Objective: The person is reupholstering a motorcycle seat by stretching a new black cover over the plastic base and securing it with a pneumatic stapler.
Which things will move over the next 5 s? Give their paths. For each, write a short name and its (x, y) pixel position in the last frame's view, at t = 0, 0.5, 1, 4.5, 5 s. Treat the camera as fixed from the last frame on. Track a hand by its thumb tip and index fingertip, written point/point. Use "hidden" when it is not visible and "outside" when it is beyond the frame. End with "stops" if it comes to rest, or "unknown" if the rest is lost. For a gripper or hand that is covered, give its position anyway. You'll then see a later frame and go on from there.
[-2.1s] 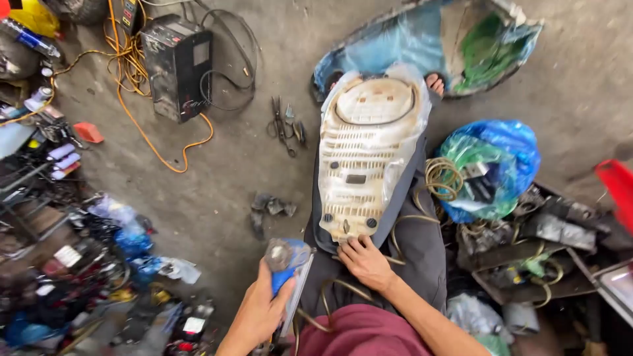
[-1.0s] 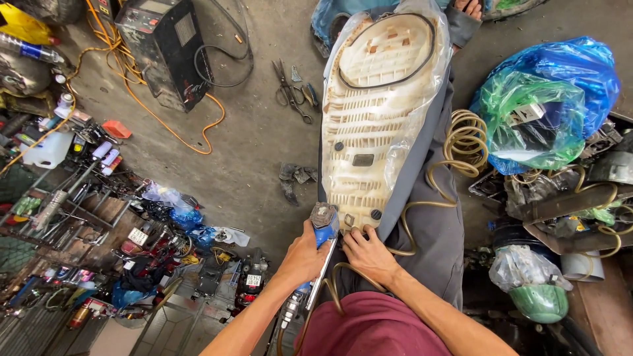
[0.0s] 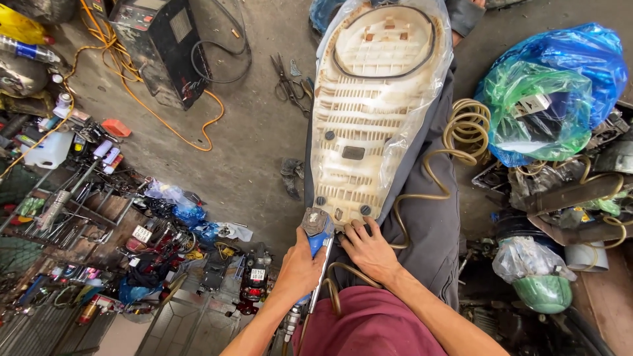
motorcycle seat with cream plastic base and black cover: (372, 114) (365, 120) (364, 114) (383, 199) (375, 184)
blue pneumatic stapler: (315, 242) (294, 254) (305, 241) hidden (331, 107)
left hand: (323, 246)/(309, 228) (305, 258)/(296, 243) (317, 244)/(301, 228) (351, 219)/(343, 204) (344, 206)/(341, 194)
right hand: (349, 241)/(346, 237) (347, 241)/(346, 236) (335, 238)/(339, 232) (388, 198)/(383, 181) unknown

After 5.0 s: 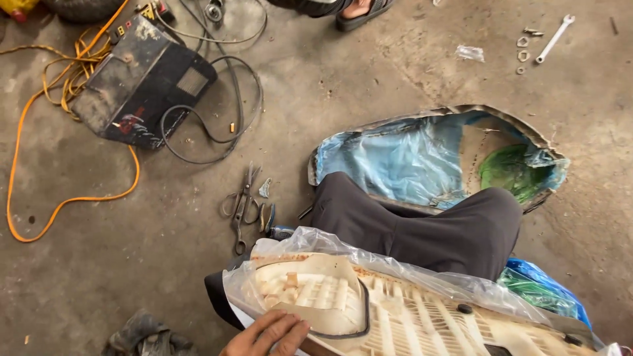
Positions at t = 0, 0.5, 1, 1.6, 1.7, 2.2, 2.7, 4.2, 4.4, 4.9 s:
motorcycle seat with cream plastic base and black cover: (396, 311) (375, 308) (319, 298) (302, 287) (307, 290) (331, 283) (345, 252) (432, 196) (485, 188) (514, 183)
left hand: (307, 354)/(310, 324) (353, 324)/(315, 321) (301, 269)/(292, 248) (306, 337)/(272, 251) (305, 327)/(273, 246) (285, 192)/(286, 179) (307, 264)/(266, 212) (324, 198)/(326, 169) (385, 173)/(379, 156) (402, 166)/(401, 176)

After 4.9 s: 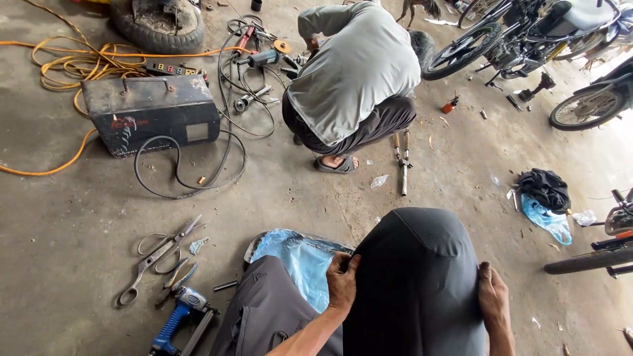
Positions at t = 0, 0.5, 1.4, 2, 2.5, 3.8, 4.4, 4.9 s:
motorcycle seat with cream plastic base and black cover: (415, 295) (406, 292) (401, 301) (394, 308) (396, 305) (357, 325) (330, 312) (335, 323)
left hand: (359, 256)/(354, 264) (351, 269)/(344, 275) (338, 255)/(338, 259) (343, 255)/(348, 257) (347, 274)/(334, 279) (182, 273)/(185, 271) (305, 282)/(298, 263) (308, 293)/(304, 284)
right hand: (487, 263)/(478, 281) (478, 262)/(465, 268) (462, 280)/(460, 272) (448, 256)/(443, 274) (441, 249)/(439, 273) (304, 288)/(335, 275) (306, 286)/(308, 271) (321, 299)/(319, 295)

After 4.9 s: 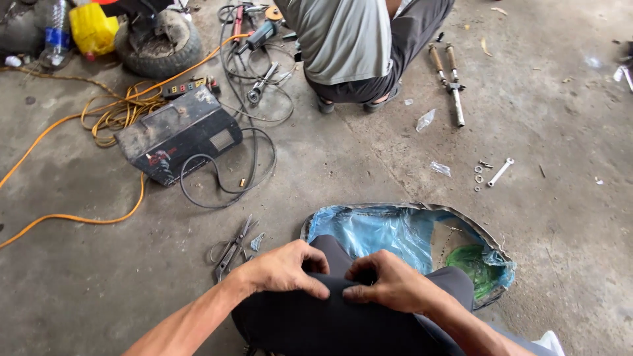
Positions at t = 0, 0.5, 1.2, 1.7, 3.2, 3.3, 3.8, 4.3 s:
motorcycle seat with cream plastic base and black cover: (366, 318) (387, 290) (419, 310) (429, 334) (423, 349) (424, 349) outside (434, 347)
blue pneumatic stapler: (262, 297) (262, 297) (262, 297) (242, 292) (297, 334) (303, 335) (314, 329) (313, 343)
left hand: (327, 295)/(324, 283) (369, 341)/(363, 340) (264, 313)/(249, 298) (250, 306)/(240, 275) (304, 345)/(292, 332) (308, 349)/(300, 322) (317, 342)/(311, 316) outside/(306, 329)
right hand: (346, 296)/(347, 289) outside/(394, 354) (331, 345)/(325, 322) (331, 355)/(321, 331) outside/(333, 343) outside/(335, 346) outside/(339, 350) (339, 346)/outside

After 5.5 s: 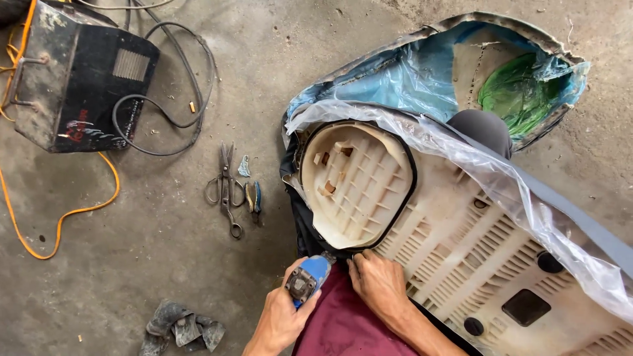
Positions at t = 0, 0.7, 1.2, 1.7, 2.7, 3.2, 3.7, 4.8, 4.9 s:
motorcycle seat with cream plastic base and black cover: (455, 232) (454, 231) (457, 227) (465, 225) (380, 202) (403, 202) (349, 269) (335, 300) (337, 301)
blue pneumatic stapler: (308, 280) (303, 265) (324, 268) (290, 267) (261, 275) stops
left hand: (319, 292)/(305, 258) (313, 275)/(305, 274) (331, 281)/(325, 247) (297, 273)/(294, 282) (263, 211)/(259, 175) outside/(306, 113) (339, 297)/(322, 259) (433, 329)/(396, 290) (434, 333)/(401, 279)
right hand: (348, 262)/(362, 272) (350, 255)/(361, 264) (352, 252)/(364, 263) (354, 249)/(364, 258) (605, 291)/(596, 253) (559, 222)/(522, 177) (474, 330)/(536, 288) (561, 324)/(561, 326) (572, 332)/(566, 334)

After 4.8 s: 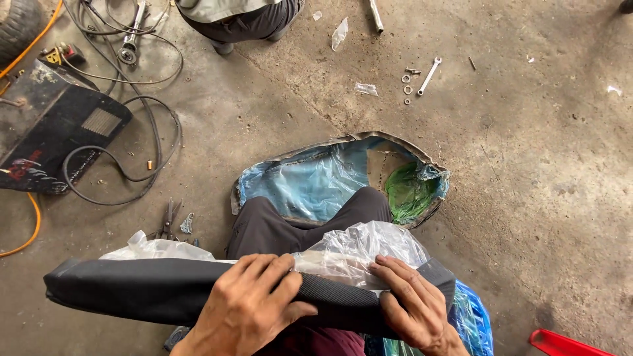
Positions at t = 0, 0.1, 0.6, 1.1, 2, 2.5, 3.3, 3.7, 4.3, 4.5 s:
motorcycle seat with cream plastic base and black cover: (257, 287) (259, 291) (268, 303) (298, 296) (304, 277) (307, 274) (297, 256) (285, 267) (299, 264) (310, 259)
left hand: (320, 309)/(298, 279) (323, 317)/(303, 276) (324, 340)/(319, 301) (331, 287)/(324, 301) (363, 224)/(334, 232) (367, 235)/(352, 201) (355, 264)/(353, 191) (331, 175)/(304, 192) (300, 169)/(287, 182) (303, 168)/(293, 183)
right hand: (387, 295)/(390, 300) (393, 300)/(394, 307) (396, 330)/(401, 332) (407, 311)/(403, 293) (350, 321)/(392, 270) (378, 266)/(407, 234) (395, 221)/(405, 204) (301, 296)/(307, 263) (372, 171)/(376, 166) (344, 232)/(366, 208)

